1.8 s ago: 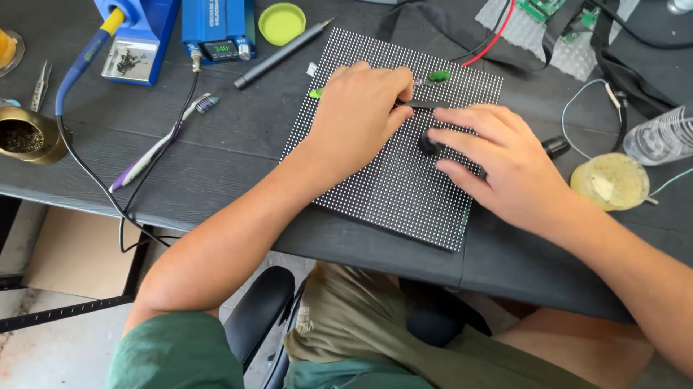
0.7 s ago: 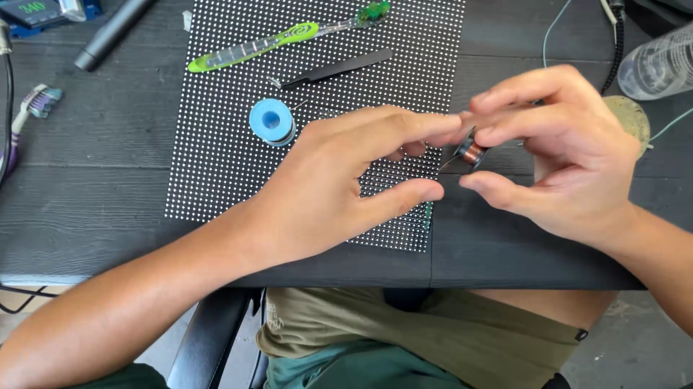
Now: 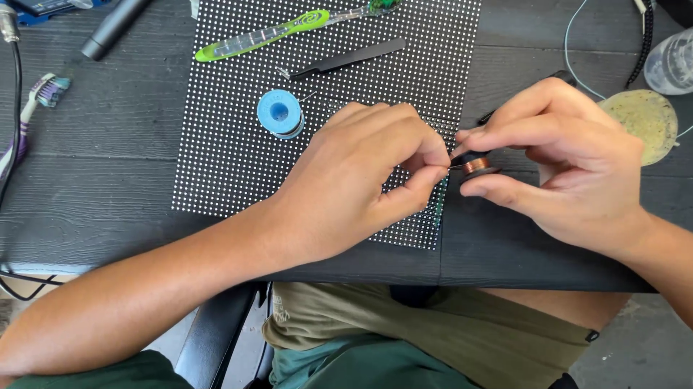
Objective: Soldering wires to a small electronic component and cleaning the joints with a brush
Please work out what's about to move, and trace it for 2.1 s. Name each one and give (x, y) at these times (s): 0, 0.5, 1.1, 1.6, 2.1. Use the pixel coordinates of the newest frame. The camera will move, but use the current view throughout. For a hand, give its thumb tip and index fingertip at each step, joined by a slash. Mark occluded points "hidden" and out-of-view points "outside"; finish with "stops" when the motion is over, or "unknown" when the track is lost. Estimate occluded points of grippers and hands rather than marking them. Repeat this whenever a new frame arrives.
left hand: (437, 171)/(432, 171) (424, 164)/(420, 173) (428, 154)/(424, 173) (441, 157)/(427, 170) (452, 166)/(444, 147)
right hand: (469, 189)/(478, 141) (463, 188)/(479, 146) (460, 182)/(463, 161) (463, 182)/(465, 161) (469, 176)/(472, 155)

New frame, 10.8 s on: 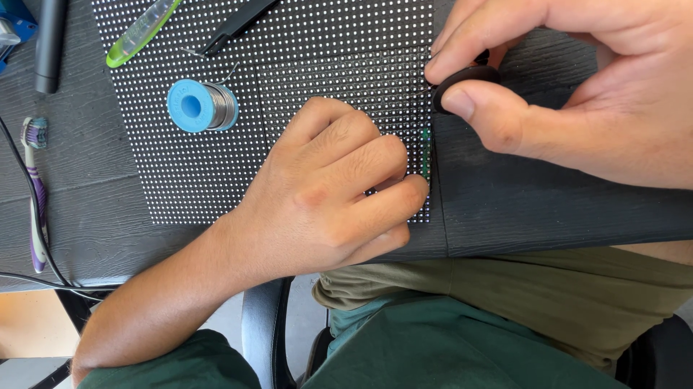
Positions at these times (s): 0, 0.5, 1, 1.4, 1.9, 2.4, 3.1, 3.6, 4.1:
black spool of copper wire: hidden hidden (424, 134) (398, 161) (401, 154) (391, 205) (374, 229) (381, 218) (381, 218)
left hand: (407, 175)/(396, 192) (380, 175)/(391, 173) (374, 173)/(358, 114) (305, 186)/(288, 203) (292, 174)/(265, 219) (184, 214)/(212, 222) (111, 244)/(181, 223) (167, 184)/(193, 197) (178, 186)/(209, 209)

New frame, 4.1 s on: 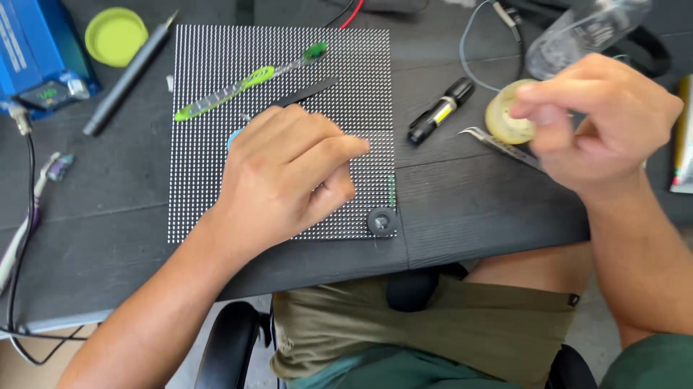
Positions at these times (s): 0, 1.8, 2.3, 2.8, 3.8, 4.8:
blue spool of solder: (234, 138) (234, 138) (234, 138) (250, 145) (480, 320) (475, 307)
left hand: (330, 149)/(356, 150) (328, 300)/(283, 283) (132, 274)/(117, 263) (258, 177)/(232, 162) outside/(486, 376) outside/(462, 377)

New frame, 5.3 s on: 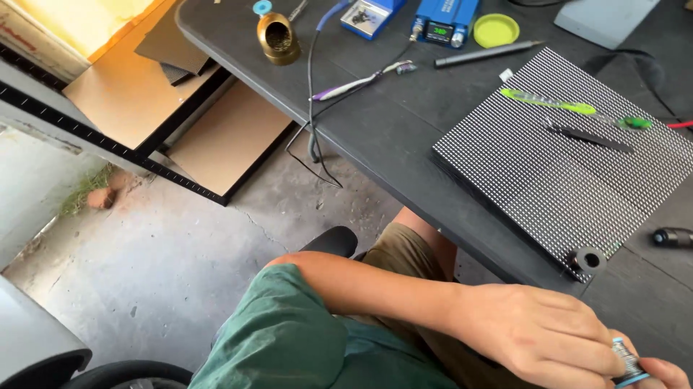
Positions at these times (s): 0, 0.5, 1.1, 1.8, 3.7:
blue spool of solder: (626, 363) (584, 349) outside outside (672, 307)
left hand: (599, 381)/(609, 372) (584, 364)/(561, 365) (646, 332)/(643, 324) (591, 165)/(575, 162) (530, 127)/(540, 95)
right hand: (624, 370)/(623, 344) (605, 367)/(603, 345) outside outside (584, 268)/(668, 225)

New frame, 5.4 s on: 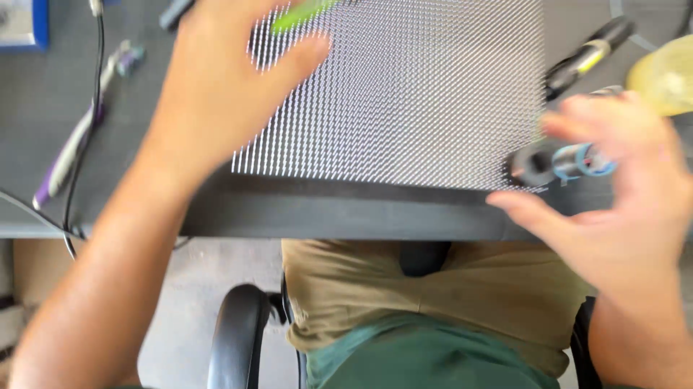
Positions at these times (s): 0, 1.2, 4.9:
blue spool of solder: (583, 161) hidden (357, 85)
right hand: (500, 194)/(564, 118) (536, 204)/(563, 151) (285, 145)/(256, 100)

